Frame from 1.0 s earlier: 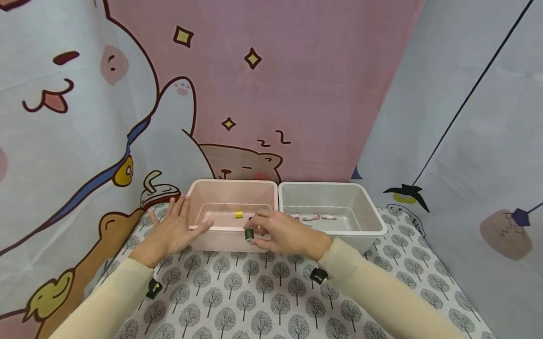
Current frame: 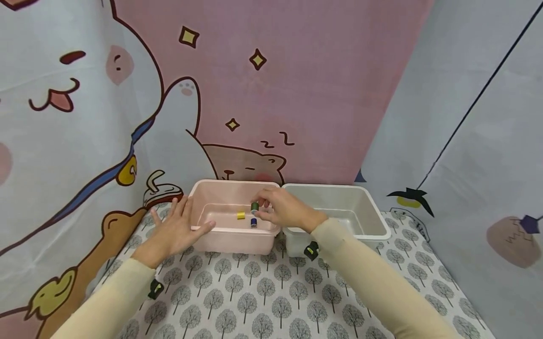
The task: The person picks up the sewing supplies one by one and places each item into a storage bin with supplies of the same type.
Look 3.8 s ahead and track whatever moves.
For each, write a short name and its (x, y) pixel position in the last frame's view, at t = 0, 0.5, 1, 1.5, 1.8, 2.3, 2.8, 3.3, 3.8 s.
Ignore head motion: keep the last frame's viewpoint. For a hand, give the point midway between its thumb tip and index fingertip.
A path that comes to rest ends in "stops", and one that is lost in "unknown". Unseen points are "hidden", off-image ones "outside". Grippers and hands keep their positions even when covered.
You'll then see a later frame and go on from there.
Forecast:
dark green thread spool: (255, 207) (251, 196) (246, 189) (245, 185) (243, 217) stops
right hand: (259, 210) (255, 198) (249, 191) (248, 188) (252, 189) (260, 191) (268, 197) (284, 212) (298, 227)

